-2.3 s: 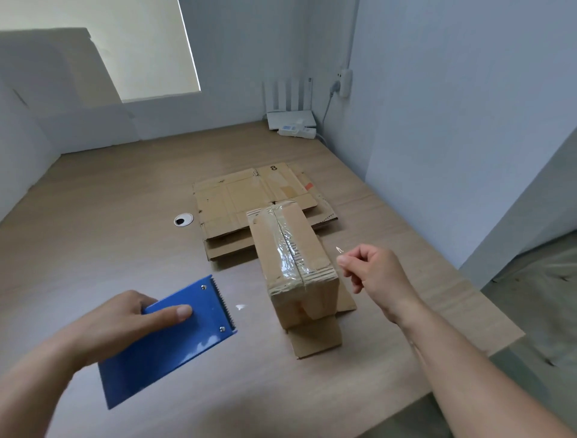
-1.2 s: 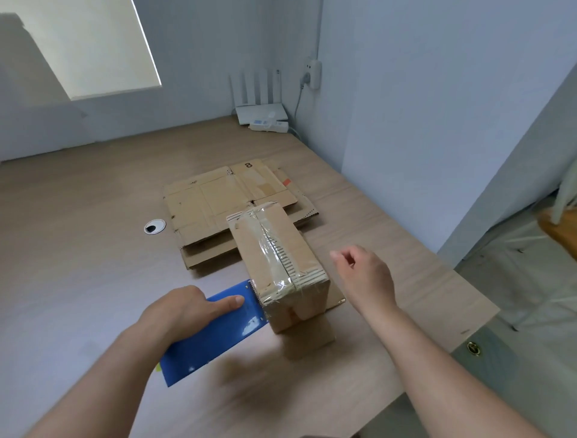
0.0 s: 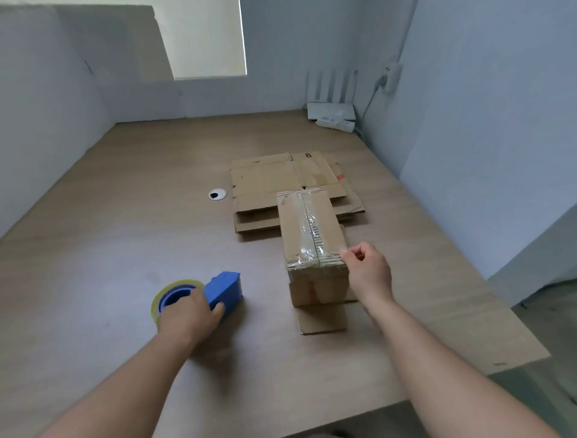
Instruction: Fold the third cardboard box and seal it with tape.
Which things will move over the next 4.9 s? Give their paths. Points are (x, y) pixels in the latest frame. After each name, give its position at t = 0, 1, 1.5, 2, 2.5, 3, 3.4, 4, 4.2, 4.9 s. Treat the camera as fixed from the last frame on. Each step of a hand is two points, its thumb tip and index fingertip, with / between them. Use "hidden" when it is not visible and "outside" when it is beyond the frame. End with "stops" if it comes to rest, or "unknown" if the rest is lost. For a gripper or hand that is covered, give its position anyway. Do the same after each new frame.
narrow cardboard box with taped bottom: (313, 253) (314, 251) (315, 251) (315, 249) (322, 248) (350, 260) (360, 255) (335, 243) (322, 244) (312, 246)
left hand: (217, 298)/(199, 299) (308, 259)/(292, 233) (297, 268)/(298, 230) (297, 271)/(295, 234) (317, 277)/(303, 237) (305, 218)/(291, 204) (334, 240)/(306, 232) (336, 254)/(294, 223) (318, 260)/(293, 231) (232, 287)/(205, 289)
right hand: (343, 248)/(346, 258) (317, 268)/(327, 231) (342, 266)/(321, 228) (345, 271)/(323, 236) (325, 258)/(336, 235) (359, 280)/(348, 218) (389, 257)/(370, 205) (339, 252)/(329, 225) (328, 266)/(318, 236) (328, 263)/(321, 233)

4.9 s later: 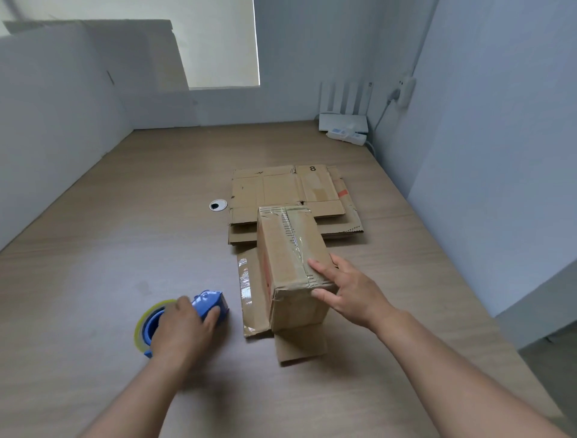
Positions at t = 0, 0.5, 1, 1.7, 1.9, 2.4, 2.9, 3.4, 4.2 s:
blue tape dispenser with tape roll: (180, 323) (188, 309) (276, 257) (290, 243) (292, 246) (222, 274) (214, 303) (220, 308) (203, 308)
left hand: (213, 306)/(187, 306) (214, 302)/(197, 308) (280, 274)/(273, 258) (293, 270)/(291, 246) (294, 274)/(288, 248) (235, 276)/(220, 274) (244, 279)/(211, 300) (250, 287)/(218, 306) (239, 286)/(208, 303)
right hand: (312, 290)/(307, 257) (312, 280)/(316, 242) (307, 243)/(300, 227) (315, 243)/(307, 236) (311, 234)/(314, 233) (360, 242)/(361, 251) (355, 267)/(351, 283) (334, 280)/(337, 293) (319, 273)/(328, 284)

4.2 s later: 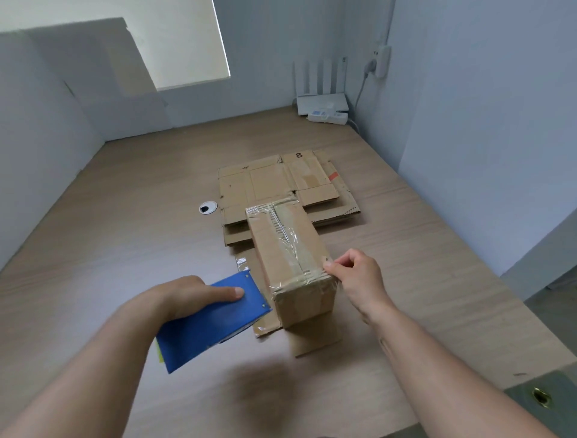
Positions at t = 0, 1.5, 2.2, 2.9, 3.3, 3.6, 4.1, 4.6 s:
blue tape dispenser with tape roll: (210, 320) (195, 336) stops
narrow cardboard box with taped bottom: (289, 266) (295, 264) (290, 264) (288, 262) (296, 263) (322, 289) (315, 205) (308, 245)
left hand: (244, 288)/(214, 310) (284, 261)/(261, 238) (265, 302)/(268, 242) (297, 294)/(265, 246) (277, 236)/(258, 233) (285, 230)/(288, 254) (241, 199)/(275, 215) (293, 265)/(284, 261)
right hand: (324, 261)/(335, 271) (305, 274)/(311, 235) (322, 275)/(293, 241) (306, 302)/(309, 255) (310, 219)/(303, 239) (322, 214)/(328, 246) (374, 149)/(343, 203) (315, 256)/(337, 249)

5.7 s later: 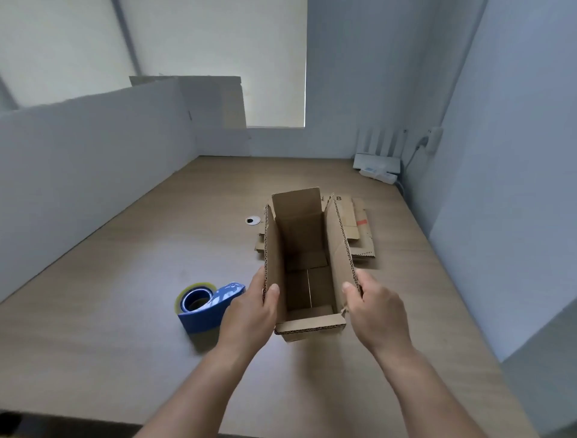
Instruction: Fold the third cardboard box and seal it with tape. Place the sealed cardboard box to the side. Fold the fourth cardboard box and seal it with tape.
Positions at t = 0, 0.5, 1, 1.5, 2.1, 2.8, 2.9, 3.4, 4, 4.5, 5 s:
narrow cardboard box with taped bottom: (307, 268) (168, 333) outside outside outside outside outside outside outside hidden hidden
left hand: (272, 285)/(275, 265) (113, 423)/(72, 379) outside unknown
right hand: (349, 280)/(349, 291) (224, 320)/(222, 318) outside unknown

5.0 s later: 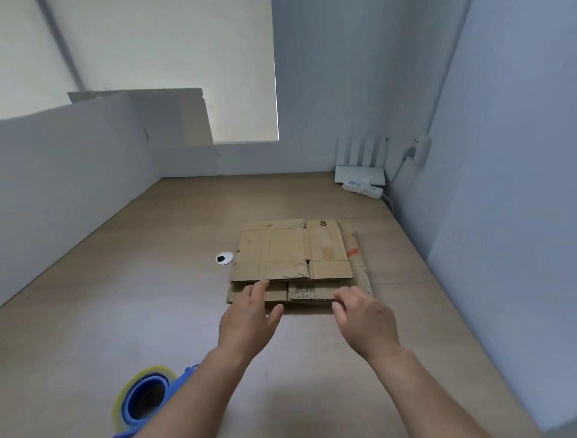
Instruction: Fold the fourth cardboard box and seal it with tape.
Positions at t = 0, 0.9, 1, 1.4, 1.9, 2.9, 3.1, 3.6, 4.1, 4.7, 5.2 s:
cardboard box marked 8 with white label: (291, 250) (290, 245) (289, 240) (293, 253) (307, 289) (281, 328) (280, 325) (280, 334) (290, 347) (300, 347) (304, 336)
left hand: (279, 296)/(266, 271) (266, 274)/(243, 256) (266, 265)/(243, 249) (254, 242)/(224, 219) (259, 320)/(240, 316) (244, 312)/(243, 304) (238, 307)/(234, 288) (237, 307)/(218, 267) (248, 330)/(236, 301) (253, 321)/(246, 296) (261, 310)/(250, 286)
right hand: (336, 295)/(333, 290) (319, 275)/(344, 251) (320, 271)/(343, 248) (351, 246)/(354, 257) (381, 282)/(383, 277) (328, 336)/(331, 299) (321, 320)/(343, 271) (329, 298)/(331, 284) (343, 316)/(336, 297) (354, 303)/(346, 286) (357, 293)/(350, 280)

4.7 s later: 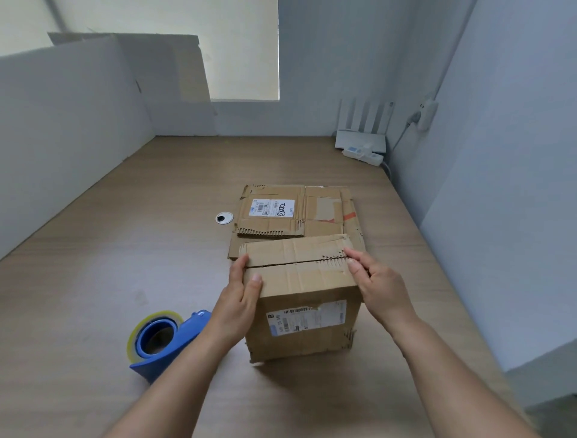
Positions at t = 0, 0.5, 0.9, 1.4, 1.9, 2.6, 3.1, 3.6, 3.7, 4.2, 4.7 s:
blue tape dispenser with tape roll: (170, 343) (170, 343) (170, 343) (170, 343) (170, 343) (170, 343) (170, 343) (173, 333) (174, 327) (277, 274) (279, 274)
cardboard box marked 8 with white label: (300, 296) (305, 286) (308, 313) (300, 302) (294, 301) (290, 300) (287, 301) (285, 302) (286, 302) (289, 303) (291, 302)
left hand: (257, 272)/(250, 250) (265, 262)/(254, 241) (261, 278)/(250, 254) (263, 289)/(254, 266) (286, 297)/(276, 258) (282, 290)/(283, 257) (222, 301)/(199, 283) (202, 338)/(177, 340) (198, 316)/(177, 325) (296, 290)/(271, 267) (295, 291)/(271, 267)
right hand: (352, 258)/(345, 244) (356, 250)/(349, 238) (352, 266)/(344, 260) (339, 276)/(337, 255) (332, 284)/(330, 261) (325, 282)/(325, 256) (320, 281)/(317, 262) (320, 281)/(319, 259) (319, 281)/(318, 260) (318, 279)/(318, 259) (326, 278)/(319, 248)

